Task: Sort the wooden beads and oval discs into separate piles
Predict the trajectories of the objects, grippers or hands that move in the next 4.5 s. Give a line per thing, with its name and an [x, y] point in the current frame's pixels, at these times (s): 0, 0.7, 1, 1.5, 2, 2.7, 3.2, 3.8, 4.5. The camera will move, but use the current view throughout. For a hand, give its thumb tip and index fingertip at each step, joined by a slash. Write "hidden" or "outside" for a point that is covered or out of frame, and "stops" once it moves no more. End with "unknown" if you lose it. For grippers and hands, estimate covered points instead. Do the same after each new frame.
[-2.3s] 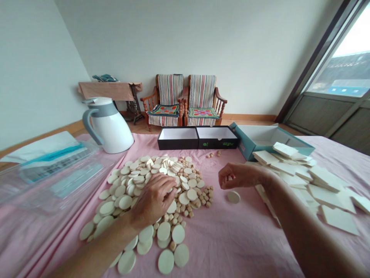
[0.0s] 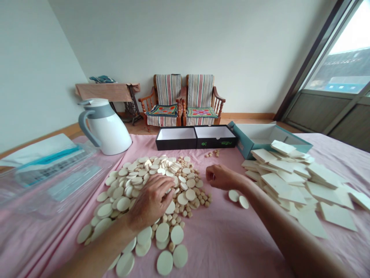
right hand: [214, 180]/[209, 181] [210, 190]/[204, 192] [221, 167]/[214, 164] [216, 195]/[210, 197] [215, 196]/[211, 192] [217, 169]/[215, 168] [208, 197]/[203, 195] [206, 173]/[201, 172] [209, 174]/[204, 172]

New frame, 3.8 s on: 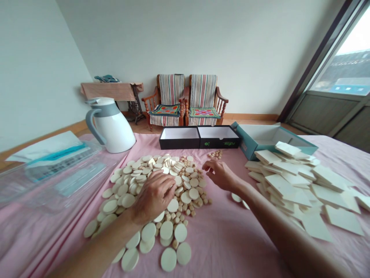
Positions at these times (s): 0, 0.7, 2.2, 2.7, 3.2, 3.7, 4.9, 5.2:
right hand: [210, 173]/[204, 172] [212, 174]/[207, 172] [221, 177]/[217, 177] [212, 171]/[208, 172] [205, 186]/[202, 186] [220, 170]/[211, 163] [213, 203]/[209, 199] [221, 174]/[215, 172]

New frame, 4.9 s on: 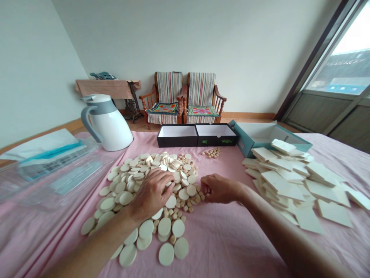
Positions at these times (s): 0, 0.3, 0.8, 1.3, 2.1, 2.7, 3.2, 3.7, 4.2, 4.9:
right hand: [210, 199]/[206, 196] [218, 170]/[212, 169] [201, 190]/[198, 188] [213, 170]/[207, 166] [216, 167]/[211, 161] [208, 194]/[201, 194] [214, 175]/[208, 171] [209, 198]/[203, 198] [203, 166]/[196, 163] [211, 151]/[207, 149]

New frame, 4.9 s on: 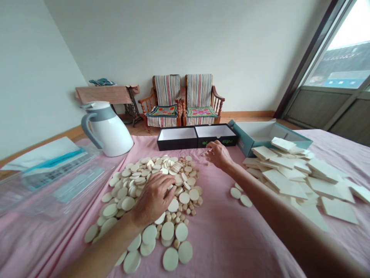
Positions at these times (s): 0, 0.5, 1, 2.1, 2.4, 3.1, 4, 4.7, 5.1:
oval wooden disc: hidden hidden hidden hidden [207, 178] [226, 191] stops
oval wooden disc: hidden hidden hidden hidden hidden [195, 194] [192, 194] [224, 169] [243, 199]
right hand: [211, 152]/[207, 150] [208, 156]/[206, 158] [202, 171]/[198, 172] [187, 167]/[183, 169] [215, 177]/[212, 181] [238, 174]/[240, 180] [196, 202]/[192, 192] [227, 174]/[223, 169] [221, 175]/[216, 173]

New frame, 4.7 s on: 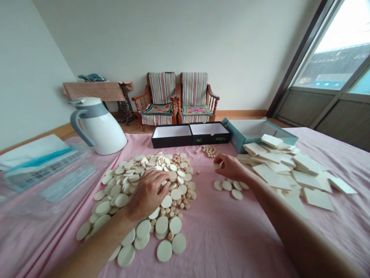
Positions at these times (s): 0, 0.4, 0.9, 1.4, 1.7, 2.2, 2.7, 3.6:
oval wooden disc: [217, 165] [234, 193] stops
oval wooden disc: hidden hidden hidden hidden [188, 170] [209, 164] [219, 173] [219, 173]
small wooden bead: [198, 173] [198, 173] [208, 156] hidden hidden hidden hidden hidden
heap of wooden discs and beads: [144, 198] [144, 198] [144, 198] [144, 198] [144, 198] [144, 198] [142, 206] [147, 193]
left hand: [168, 183]/[173, 180] [168, 183]/[173, 180] [168, 183]/[173, 181] [168, 183]/[172, 181] [168, 183]/[172, 181] [162, 178]/[165, 177] [156, 174]/[161, 173] [148, 179]/[154, 178]
right hand: [220, 170]/[216, 165] [214, 170]/[209, 169] [214, 162]/[209, 161] [194, 170]/[187, 169] [189, 171]/[186, 171] [207, 159]/[205, 165] [158, 270]/[145, 230] [171, 184]/[165, 176]

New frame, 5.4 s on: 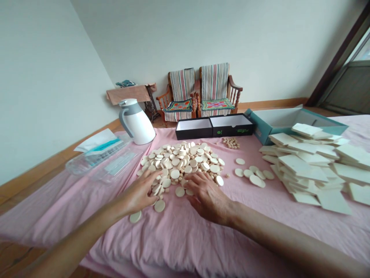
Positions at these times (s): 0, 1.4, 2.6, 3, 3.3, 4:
handful of wooden discs: hidden [153, 202] [155, 206] [163, 169] hidden hidden
left hand: [157, 193]/[165, 173] [158, 209]/[164, 197] [160, 212]/[160, 206] [171, 170]/[169, 166] [187, 165]/[186, 159] [212, 184]/[214, 182]
right hand: [190, 196]/[183, 190] [196, 187]/[191, 188] [178, 192]/[176, 193] [181, 179]/[176, 176] [206, 154]/[202, 151] [218, 161]/[214, 160]

